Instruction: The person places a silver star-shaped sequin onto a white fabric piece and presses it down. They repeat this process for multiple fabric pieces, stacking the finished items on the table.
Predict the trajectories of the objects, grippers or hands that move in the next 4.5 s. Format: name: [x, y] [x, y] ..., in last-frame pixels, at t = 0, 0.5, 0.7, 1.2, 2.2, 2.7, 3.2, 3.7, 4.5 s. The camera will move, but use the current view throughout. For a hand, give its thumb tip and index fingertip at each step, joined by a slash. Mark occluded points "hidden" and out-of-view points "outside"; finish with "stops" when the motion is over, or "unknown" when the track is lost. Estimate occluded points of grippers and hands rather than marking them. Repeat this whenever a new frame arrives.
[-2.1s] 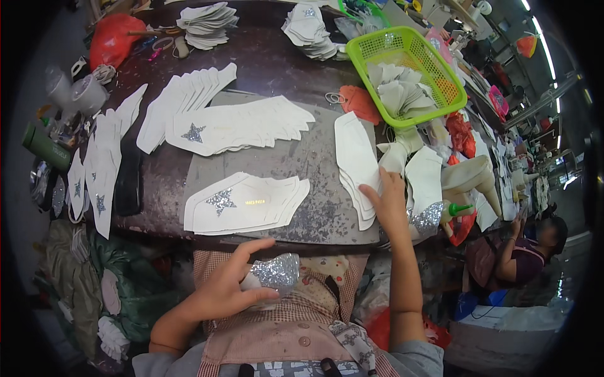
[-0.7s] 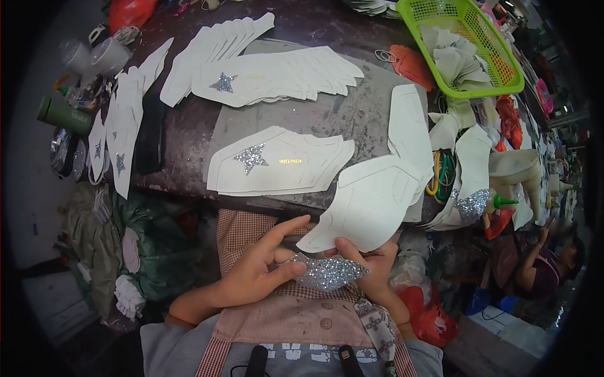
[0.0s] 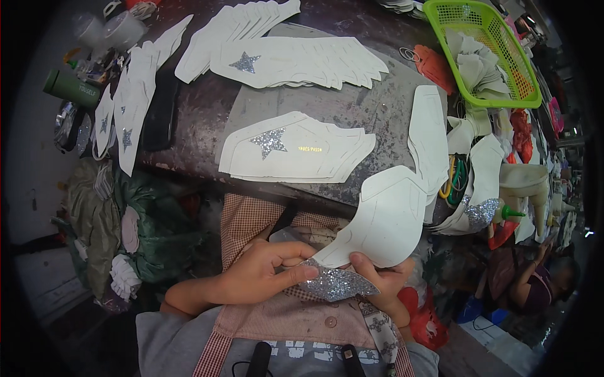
silver glitter heel patch: [336, 284] [363, 244] [365, 266] [373, 273] [359, 266] [360, 262] [437, 241] [491, 217] [477, 212]
plain white shoe panel: [385, 220] [364, 183] [363, 191] [370, 203] [368, 203] [371, 203] [399, 217] [491, 169] [491, 171]
white shoe panel with glitter heel: hidden hidden hidden hidden hidden hidden [357, 278] [444, 208] [447, 225]
left hand: [315, 274]/[320, 261] [332, 246]/[339, 235] [340, 263]/[348, 232] [348, 274]/[357, 241] [368, 261]/[372, 240] [369, 258]/[377, 230] [305, 159]/[306, 123] unknown
right hand: [353, 254]/[355, 241] [409, 237]/[368, 222] [356, 275]/[364, 263] [368, 276]/[376, 267] [381, 267]/[384, 263] [384, 262]/[382, 260] [434, 247]/[427, 248] [513, 198]/[514, 187] [502, 203]/[510, 198]

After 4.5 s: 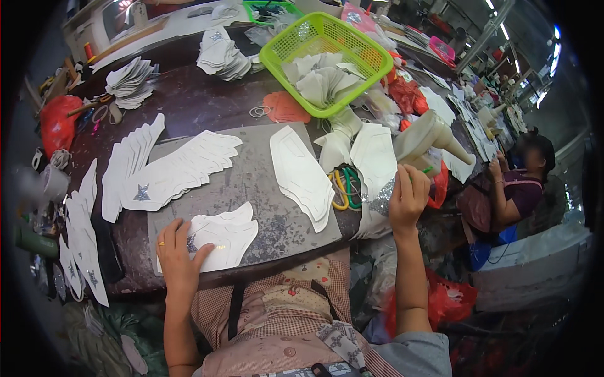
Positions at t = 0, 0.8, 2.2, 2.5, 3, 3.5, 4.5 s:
silver glitter heel patch: hidden hidden [262, 260] [281, 275] [291, 297] [268, 309] [263, 320]
white shoe panel with silver star: [221, 240] [221, 240] [221, 240] [221, 240] [224, 233] [189, 285] [254, 327]
left hand: [208, 248]/[186, 225] [209, 254]/[194, 228] [253, 267]/[258, 247] [247, 270]/[242, 245] [205, 226]/[201, 220] [217, 278]/[218, 271] [247, 311]/[247, 305]
right hand: [399, 176]/[402, 168] [331, 148]/[344, 143] [281, 252]/[275, 246] [300, 262]/[294, 261] [307, 279]/[303, 280] [292, 296]/[281, 285] [265, 307]/[257, 299]

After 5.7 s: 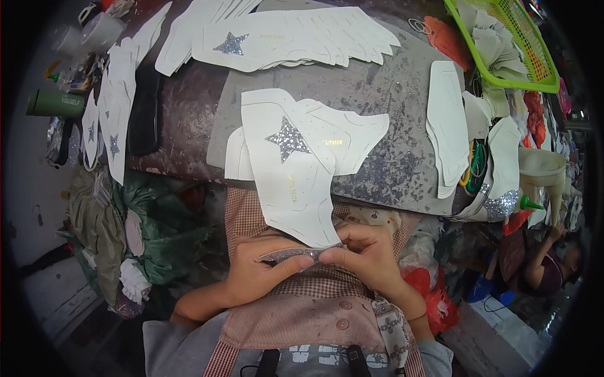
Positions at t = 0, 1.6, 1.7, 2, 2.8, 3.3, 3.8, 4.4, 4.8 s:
silver glitter heel patch: [297, 254] [294, 261] [294, 261] [296, 264] [307, 277] [298, 250] [326, 245] [388, 312] [348, 279]
white shoe panel with silver star: [291, 168] [302, 178] [302, 178] [300, 177] [303, 193] [262, 263] [287, 236] [362, 264] [308, 248]
plain white shoe panel: [448, 123] [448, 123] [448, 123] [448, 123] [448, 123] [448, 123] [445, 116] [463, 179] [407, 210]
left hand: [307, 261]/[306, 248] [292, 258]/[284, 260] [294, 258]/[285, 261] [294, 252]/[302, 241] [275, 271]/[249, 254] [310, 284]/[270, 190] [307, 252]/[322, 219] [356, 300]/[364, 291] [324, 274]/[326, 214]
right hand: [325, 255]/[322, 248] [307, 259]/[299, 242] [308, 259]/[299, 243] [314, 261]/[304, 241] [344, 273]/[345, 255] [453, 157]/[472, 144] [447, 153]/[463, 139] [436, 215]/[421, 178] [368, 244]/[368, 234]

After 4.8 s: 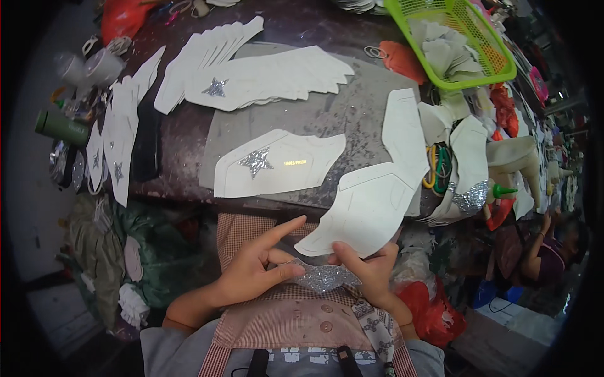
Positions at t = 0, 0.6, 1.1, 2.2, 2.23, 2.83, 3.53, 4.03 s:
silver glitter heel patch: [323, 277] [317, 288] [319, 292] [378, 296] [380, 296] [387, 280] [374, 285] [374, 278]
white shoe panel with silver star: [286, 253] [277, 245] [276, 249] [416, 244] [416, 244] [402, 244] [386, 245] hidden
plain white shoe panel: [366, 209] [358, 223] [353, 225] [381, 219] [381, 219] [366, 227] [345, 224] [345, 224]
left hand: [300, 273]/[299, 222] [298, 279]/[301, 269] [300, 287]/[305, 274] [350, 278]/[356, 242] [351, 280]/[356, 242] [349, 286]/[358, 259] [351, 272]/[351, 249] [354, 278]/[356, 248]
right hand: [338, 245]/[337, 236] [335, 265]/[339, 253] [336, 264]/[337, 251] [361, 297]/[377, 290] [364, 296]/[380, 289] [367, 289]/[367, 278] [354, 293]/[366, 286] [354, 290]/[362, 282]

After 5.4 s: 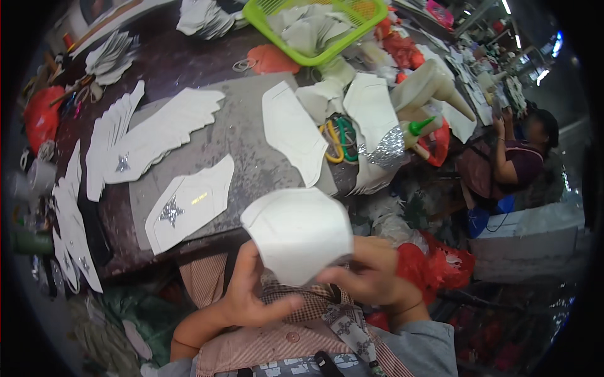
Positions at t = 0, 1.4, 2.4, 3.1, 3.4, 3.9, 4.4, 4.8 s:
plain white shoe panel: [298, 231] [374, 104] stops
silver glitter heel patch: hidden hidden [257, 228] [282, 247] [262, 262] [254, 271] [254, 274] [255, 283]
white shoe panel with silver star: [189, 205] [189, 205] [189, 205] [182, 208] [185, 237] [185, 243] stops
left hand: [299, 300]/[261, 218] [211, 234]/[208, 214] [238, 228]/[234, 216] [228, 187]/[225, 167] [233, 243]/[228, 201] [242, 257]/[224, 197] [241, 261]/[222, 198] [239, 264]/[215, 200]
right hand: [322, 269]/[323, 251] [326, 100]/[321, 90] [271, 213]/[266, 214] [293, 240]/[289, 232] [273, 247]/[263, 227] [261, 256]/[254, 239] [261, 259]/[253, 242] [261, 261]/[251, 247]

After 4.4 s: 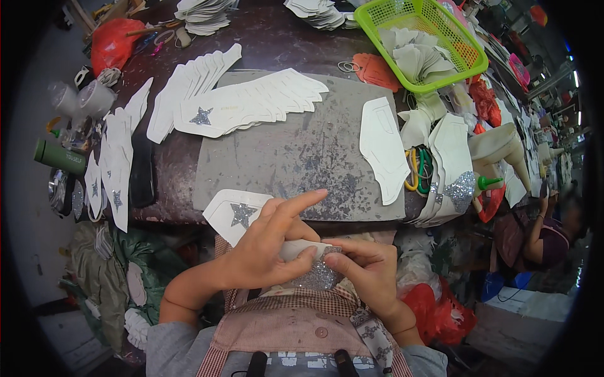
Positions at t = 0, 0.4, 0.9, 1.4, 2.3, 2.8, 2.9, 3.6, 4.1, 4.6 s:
silver glitter heel patch: [318, 271] [317, 280] [322, 276] [319, 273] [300, 277] [293, 277] [293, 277] [291, 281] [294, 290] [301, 283]
white shoe panel with silver star: [249, 221] [250, 223] [251, 222] [251, 222] [292, 205] [291, 209] [293, 210] [296, 218] [300, 223] [287, 222]
left hand: [309, 255]/[318, 192] [307, 258]/[312, 192] [307, 254]/[308, 185] [309, 256]/[311, 189] [299, 280]/[299, 273] [293, 273]/[292, 267] [295, 273]/[293, 266] [286, 277]/[282, 276] [294, 276]/[297, 276] [287, 274]/[292, 273]
right hand: [328, 259]/[324, 241] [329, 261]/[320, 245] [332, 263]/[327, 240] [328, 261]/[322, 242] [324, 275]/[322, 262] [311, 277]/[306, 268] [310, 275]/[303, 265] [303, 284]/[301, 273] [310, 291]/[303, 278] [314, 280]/[307, 271]

